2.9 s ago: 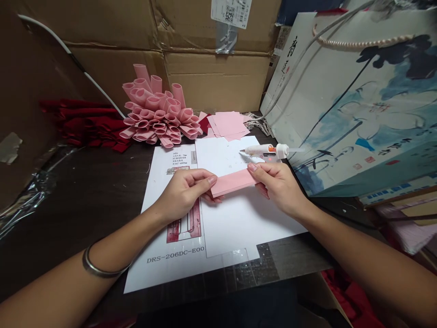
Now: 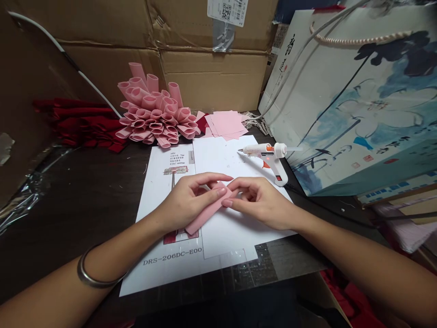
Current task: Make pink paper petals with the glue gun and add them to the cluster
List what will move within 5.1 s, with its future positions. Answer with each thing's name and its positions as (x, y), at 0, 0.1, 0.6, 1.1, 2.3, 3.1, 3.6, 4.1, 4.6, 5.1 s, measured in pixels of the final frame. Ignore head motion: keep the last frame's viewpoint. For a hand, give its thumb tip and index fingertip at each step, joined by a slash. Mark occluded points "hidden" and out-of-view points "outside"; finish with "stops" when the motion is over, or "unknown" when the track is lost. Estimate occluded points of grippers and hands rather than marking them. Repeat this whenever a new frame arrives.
pink paper petal tube: (208, 210) (211, 205) (217, 188) (214, 195) stops
white hot glue gun: (265, 151) (265, 151) (265, 151) (265, 151) (283, 174) (262, 185) (260, 187) (259, 184) (250, 173) (271, 182)
left hand: (229, 188)/(232, 181) (229, 187)/(231, 176) (214, 179)/(220, 175) (227, 202)/(231, 186) (226, 199)/(230, 191) (223, 198)/(224, 201) (222, 198)/(225, 202) (224, 198)/(226, 202) (224, 198)/(224, 201) (222, 199)/(223, 199)
right hand: (222, 205)/(221, 202) (223, 202)/(225, 203) (231, 183)/(234, 191) (223, 193)/(223, 197) (278, 185)/(287, 199) (261, 196)/(278, 202) (261, 198)/(263, 201) (258, 195)/(262, 200) (249, 184)/(265, 189) (270, 191)/(281, 205)

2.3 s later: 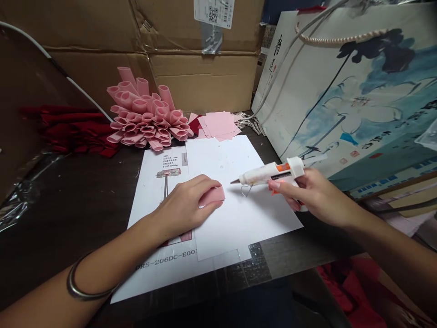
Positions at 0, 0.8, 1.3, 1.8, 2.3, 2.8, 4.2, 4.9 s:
pink paper petal tube: (208, 197) (207, 198) (206, 198) (207, 198) (207, 198) (207, 199) (207, 187) (209, 179)
white hot glue gun: (272, 173) (252, 185) (250, 187) (250, 184) (240, 174) (261, 182) (259, 159) (259, 159)
left hand: (219, 200)/(223, 192) (216, 199)/(217, 202) (215, 200)/(218, 203) (216, 199)/(219, 203) (217, 200)/(217, 203) (214, 200)/(215, 200) (213, 196)/(216, 174) (208, 194)/(218, 187)
right hand: (268, 184)/(279, 198) (252, 196)/(269, 201) (252, 198)/(255, 201) (249, 196)/(254, 200) (240, 184)/(256, 189) (260, 191)/(272, 204) (216, 187)/(215, 166) (222, 194)/(218, 192)

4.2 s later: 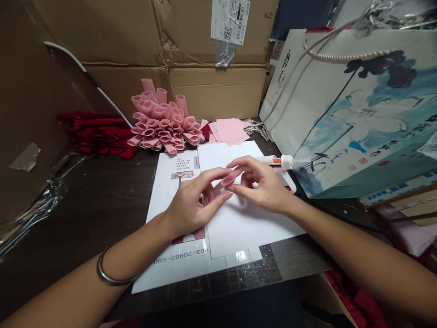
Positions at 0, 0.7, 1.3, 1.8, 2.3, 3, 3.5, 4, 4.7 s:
pink paper petal tube: (222, 187) (225, 180) (226, 186) (228, 186) (228, 181) (227, 183) (231, 189) stops
left hand: (227, 195)/(231, 175) (223, 194)/(234, 186) (222, 195)/(232, 191) (225, 192)/(232, 192) (226, 192)/(235, 193) (223, 191)/(233, 191) (227, 197)/(238, 199) (225, 194)/(231, 196) (223, 192)/(230, 192)
right hand: (230, 187)/(229, 169) (236, 194)/(233, 191) (237, 192)/(232, 194) (239, 188)/(233, 192) (237, 191)/(235, 192) (236, 190)/(234, 190) (238, 193)/(232, 198) (238, 192)/(233, 194) (237, 191)/(233, 191)

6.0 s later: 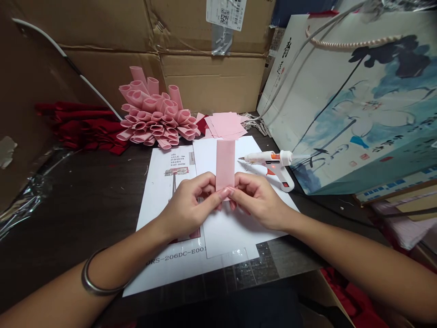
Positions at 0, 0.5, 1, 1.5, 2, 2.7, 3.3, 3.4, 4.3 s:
pink paper petal tube: (225, 168) (225, 168) (218, 175) (212, 178) (223, 174) (223, 175) (231, 171) stops
left hand: (229, 192)/(227, 196) (230, 189)/(227, 198) (230, 195)/(225, 206) (229, 194)/(223, 209) (229, 193)/(231, 201) stops
right hand: (225, 192)/(229, 200) (227, 190)/(234, 207) (223, 201)/(228, 210) (225, 198)/(233, 211) (226, 191)/(233, 208) (224, 201)/(227, 209) (226, 186)/(227, 189) (227, 185)/(229, 187) (227, 185)/(231, 190)

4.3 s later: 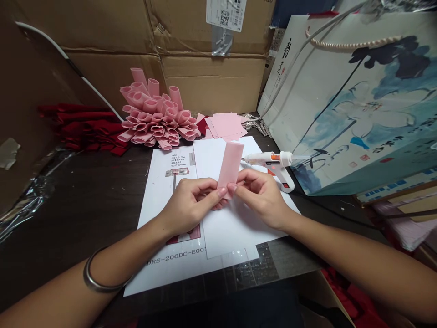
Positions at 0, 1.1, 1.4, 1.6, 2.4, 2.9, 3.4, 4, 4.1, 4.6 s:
pink paper petal tube: (230, 169) (212, 173) (211, 170) (210, 172) (220, 168) (219, 179) (221, 176) (221, 181) (224, 176) (224, 163)
left hand: (227, 192)/(228, 202) (226, 188)/(228, 197) (224, 185)/(221, 201) (225, 184)/(227, 194) (229, 188)/(232, 186) (229, 194)/(228, 189) (226, 189)/(224, 193) (227, 189)/(226, 195) (228, 191)/(226, 197) (229, 186)/(222, 187)
right hand: (227, 186)/(231, 190) (222, 198)/(225, 213) (223, 198)/(226, 211) (223, 193)/(225, 206) (226, 184)/(231, 202) (224, 190)/(226, 206) (225, 193)/(225, 209) (224, 194)/(228, 208) (226, 191)/(229, 205) (226, 182)/(226, 191)

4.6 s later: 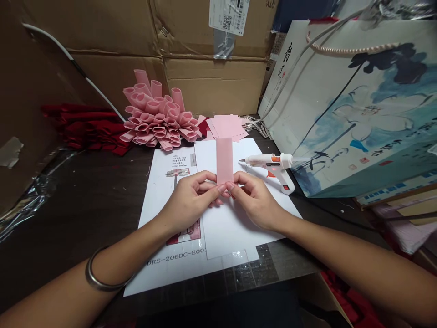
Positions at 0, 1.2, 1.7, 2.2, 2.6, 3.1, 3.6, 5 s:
pink paper petal tube: (225, 164) (74, 35) (124, 77) hidden hidden hidden hidden hidden
flat pink paper sheet: (228, 127) (228, 127) (228, 127) (228, 127) (228, 127) (229, 127) (227, 119) (219, 184)
left hand: (230, 187)/(223, 188) (107, 64)/(92, 59) (139, 93)/(125, 99) (96, 72)/(96, 67) (222, 137)/(222, 133) (218, 135)/(215, 138) (214, 118)/(214, 118) (213, 178)/(203, 172)
right hand: (227, 183)/(226, 192) (222, 186)/(231, 196) (222, 185)/(227, 198) (220, 190)/(228, 201) (219, 192)/(228, 204) (219, 192)/(228, 204) (220, 190)/(229, 202) (227, 182)/(223, 188)

